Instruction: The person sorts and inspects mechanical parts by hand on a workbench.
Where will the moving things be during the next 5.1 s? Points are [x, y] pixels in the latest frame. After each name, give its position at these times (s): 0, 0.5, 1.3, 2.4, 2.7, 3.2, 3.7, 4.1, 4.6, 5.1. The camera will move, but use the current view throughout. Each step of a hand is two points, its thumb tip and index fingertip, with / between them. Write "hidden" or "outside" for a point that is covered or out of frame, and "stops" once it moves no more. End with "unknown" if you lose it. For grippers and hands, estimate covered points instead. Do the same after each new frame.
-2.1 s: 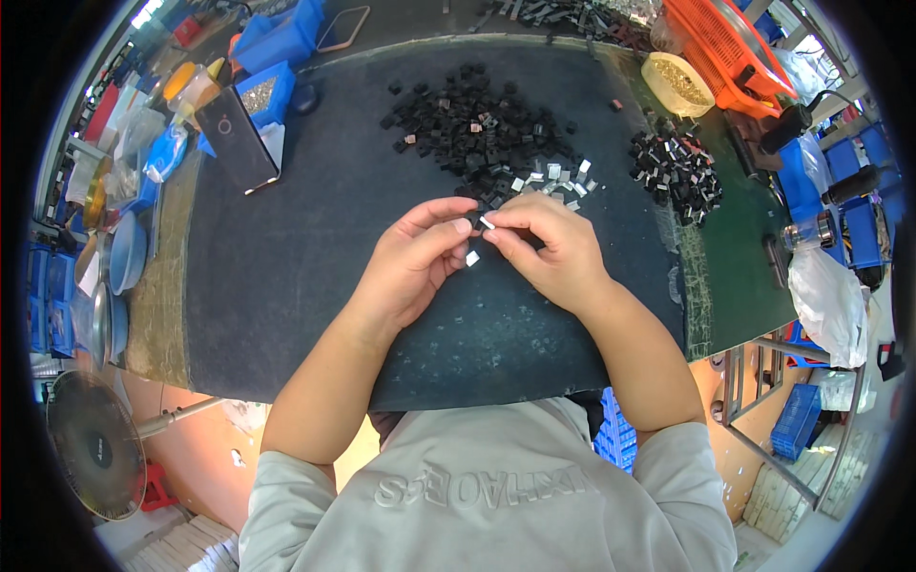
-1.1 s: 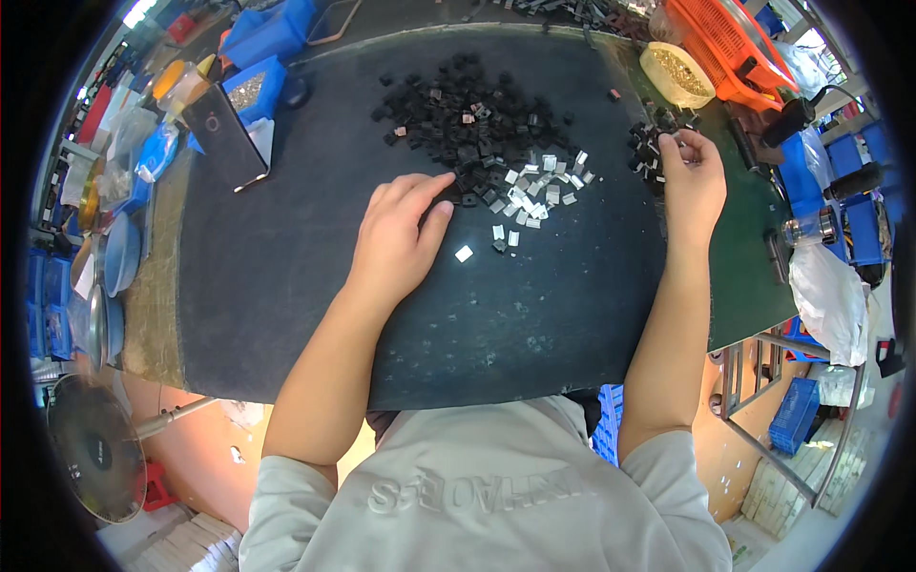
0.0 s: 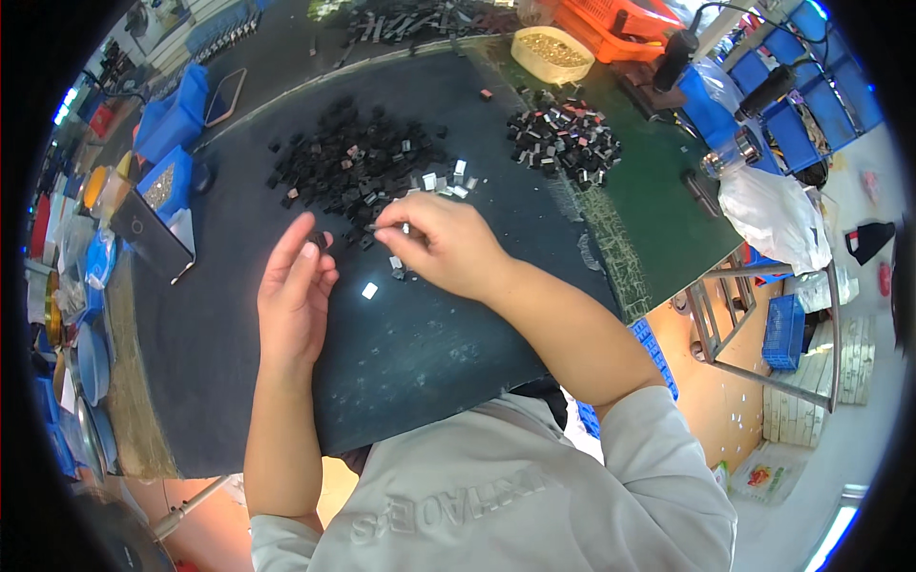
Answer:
black plastic housing: [318, 242] [358, 254] [358, 257] [454, 169] hidden hidden hidden hidden hidden hidden
silver metal clip: [372, 229] [367, 259] [361, 263] [455, 173] hidden hidden hidden hidden hidden hidden
black plastic housing: hidden hidden hidden hidden hidden [340, 247] [344, 247] [346, 246] [365, 251] [360, 258]
silver metal clip: hidden hidden hidden hidden hidden [406, 216] [404, 212] [401, 218] [378, 246] [365, 260]
left hand: [308, 243]/[310, 222] [340, 255]/[353, 248] [340, 256]/[352, 250] [344, 262]/[342, 245] [344, 252]/[336, 238] [349, 259]/[338, 239] [328, 248]/[327, 232] [334, 249]/[343, 231] [349, 256]/[361, 241] [347, 258]/[361, 244]
right hand: [385, 240]/[387, 225] [375, 274]/[376, 259] [370, 275]/[372, 261] [451, 155]/[461, 145] [513, 123]/[526, 120] [416, 216]/[418, 209] [407, 219]/[400, 205] [403, 228]/[405, 214] [383, 252]/[370, 234] [373, 273]/[361, 251]

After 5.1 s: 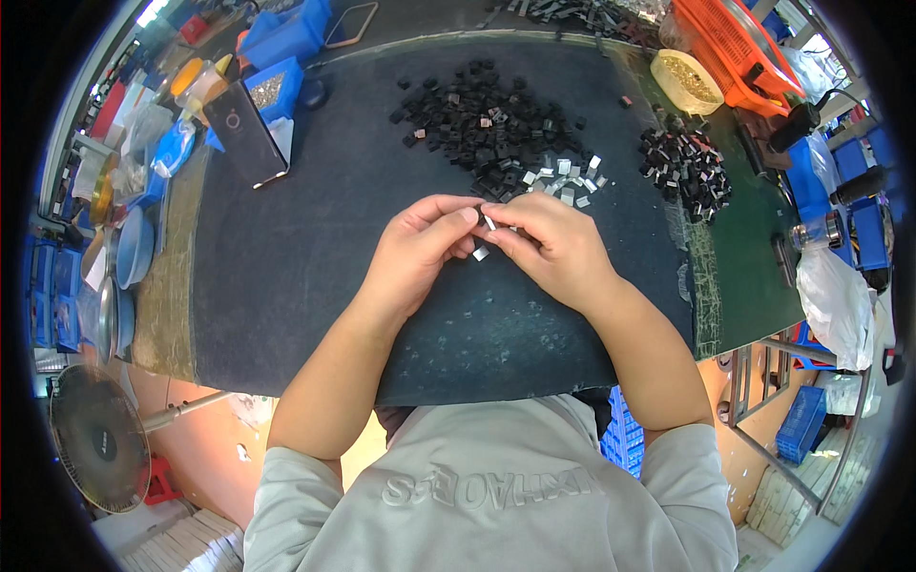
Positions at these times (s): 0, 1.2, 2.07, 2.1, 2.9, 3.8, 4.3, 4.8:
black plastic housing: hidden [496, 224] [471, 197] [471, 198] [475, 207] [468, 213] [459, 226] [448, 223]
silver metal clip: hidden hidden [489, 211] [485, 210] [478, 206] [468, 221] [462, 230] [466, 229]
left hand: [469, 213]/[484, 205] [494, 242]/[496, 220] [451, 195]/[466, 191] [450, 195]/[468, 193] [460, 200]/[478, 206] [458, 209]/[471, 212] [451, 212]/[467, 198] [443, 218]/[450, 189]
right hand: [494, 236]/[489, 211] [593, 202]/[595, 192] [495, 210]/[490, 193] [492, 216]/[488, 201] [486, 217]/[486, 204] [479, 225]/[479, 212] [466, 244]/[466, 221] [452, 249]/[446, 207]

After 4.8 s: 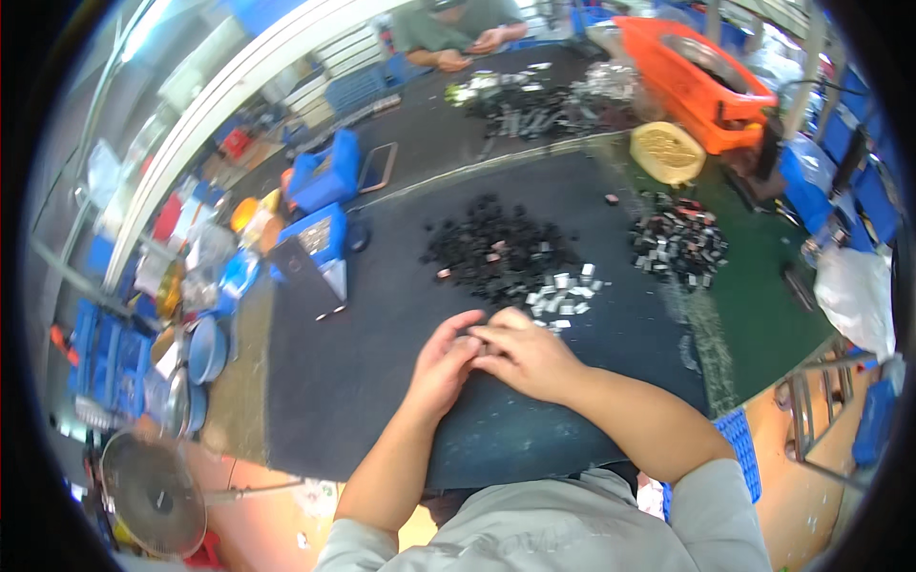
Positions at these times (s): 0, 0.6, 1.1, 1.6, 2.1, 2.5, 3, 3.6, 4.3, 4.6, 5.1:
black plastic housing: hidden hidden hidden hidden [497, 328] [514, 339] [523, 353] [529, 347] hidden hidden hidden
left hand: [474, 340]/[479, 315] [479, 340]/[491, 321] [483, 341]/[487, 324] [505, 323]/[499, 307] [495, 334]/[488, 321] [510, 344]/[515, 323] [514, 348]/[526, 343] [516, 350]/[524, 333] [513, 346]/[519, 322] [522, 346]/[523, 325] [512, 349]/[510, 333]
right hand: [482, 363]/[475, 331] [486, 356]/[481, 329] [638, 243]/[639, 224] [538, 353]/[538, 346] [536, 358]/[538, 346] [537, 352]/[538, 341] [530, 363]/[532, 353] [528, 361]/[530, 340] [621, 254]/[627, 234] [566, 327]/[565, 315] [561, 330]/[562, 320]

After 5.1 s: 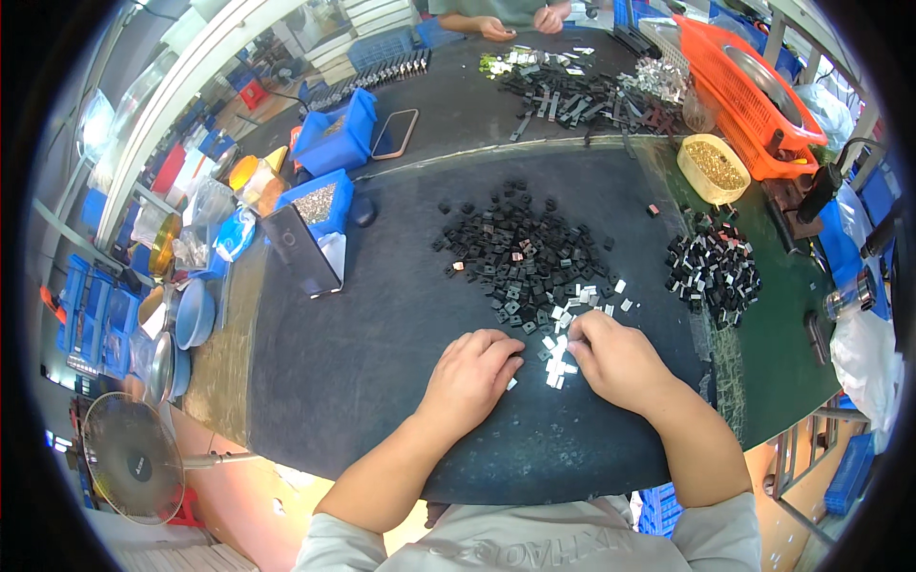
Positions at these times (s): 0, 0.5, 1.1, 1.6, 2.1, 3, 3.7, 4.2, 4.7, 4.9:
black plastic housing: hidden [512, 345] [527, 356] [526, 360] [538, 374] hidden hidden hidden hidden hidden
silver metal clip: hidden [560, 352] [541, 359] [531, 365] [533, 375] hidden hidden hidden hidden hidden
black plastic housing: hidden hidden hidden hidden hidden hidden [480, 331] [523, 354] [533, 360] [539, 371]
silver metal clip: hidden hidden hidden hidden hidden hidden [558, 335] [546, 353] [533, 365] [534, 372]
left hand: [518, 364]/[518, 346] [512, 354]/[515, 330] [513, 355]/[522, 340] [516, 360]/[526, 346] [523, 371]/[528, 339] [511, 339]/[507, 328] [476, 341]/[478, 324] [510, 349]/[511, 337] [522, 360]/[527, 343] [523, 368]/[526, 333]
right hand: [574, 350]/[577, 339] [567, 362]/[558, 345] [546, 368]/[547, 354] [537, 381]/[543, 368] [536, 388]/[537, 371] [559, 358]/[559, 347] [561, 343]/[559, 331] [546, 363]/[559, 353] [536, 376]/[544, 365] [534, 388]/[542, 369]

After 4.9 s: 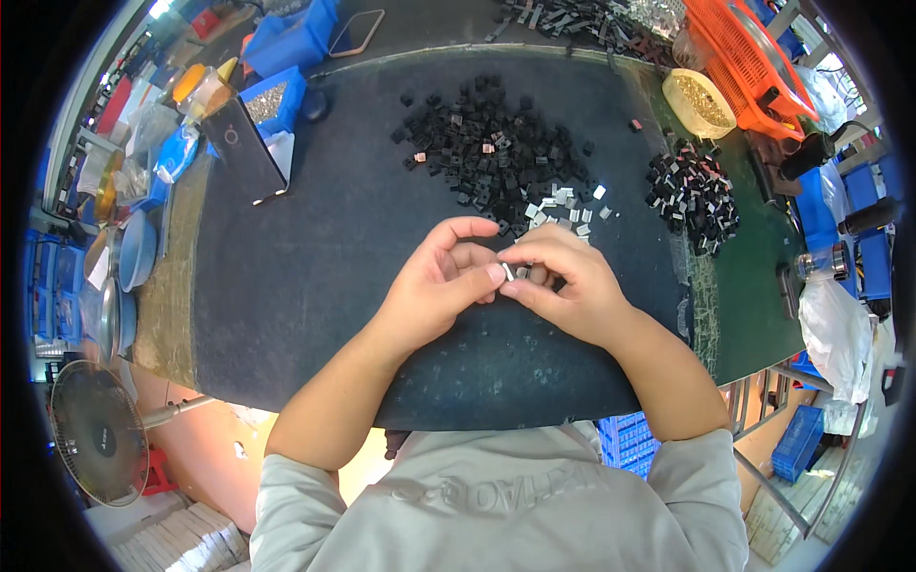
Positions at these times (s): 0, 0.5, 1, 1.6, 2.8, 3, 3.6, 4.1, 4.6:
black plastic housing: hidden hidden hidden hidden hidden hidden [482, 227] [470, 242] [504, 250]
silver metal clip: hidden hidden hidden hidden hidden hidden hidden [543, 234] [522, 247]
left hand: [495, 266]/[498, 228] [499, 276]/[504, 232] [491, 257]/[497, 240] [501, 272]/[504, 250] [495, 266]/[508, 246] [496, 270]/[511, 239] [484, 238]/[484, 214] [474, 253]/[471, 234] [491, 251]/[495, 237]
right hand: [507, 291]/[517, 269] [508, 299]/[520, 277] [638, 179]/[651, 159] [535, 266]/[542, 248] [510, 280]/[512, 260] [511, 285]/[512, 260] [558, 230]/[560, 221] [553, 247]/[547, 230] [531, 260]/[529, 245]

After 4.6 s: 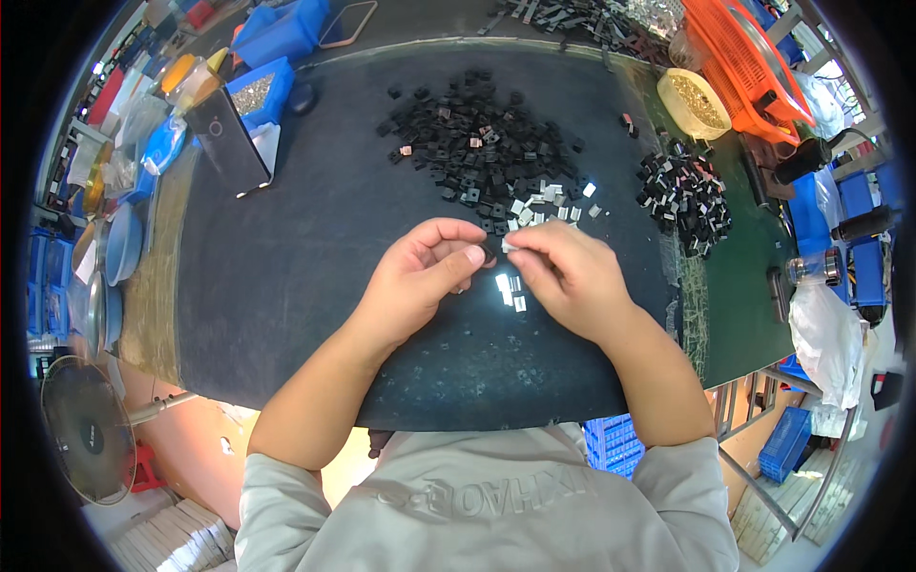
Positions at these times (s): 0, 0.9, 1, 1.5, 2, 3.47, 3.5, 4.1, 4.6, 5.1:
silver metal clip: [508, 246] [495, 259] [495, 261] [488, 262] [489, 261] hidden hidden hidden hidden hidden
left hand: [476, 250]/[481, 235] [472, 248]/[483, 239] [473, 250]/[482, 243] [471, 252]/[481, 242] [472, 250]/[479, 235] [453, 242]/[462, 204] [446, 232]/[455, 191] [445, 243]/[454, 208] [432, 234]/[427, 214] [470, 254]/[473, 239]
right hand: [518, 260]/[515, 244] [499, 273]/[508, 261] [497, 275]/[507, 263] [490, 279]/[501, 264] [488, 277]/[499, 262] [583, 203]/[590, 172] [608, 183]/[617, 155] [642, 145]/[640, 142] [589, 192]/[595, 189] [557, 230]/[560, 219]

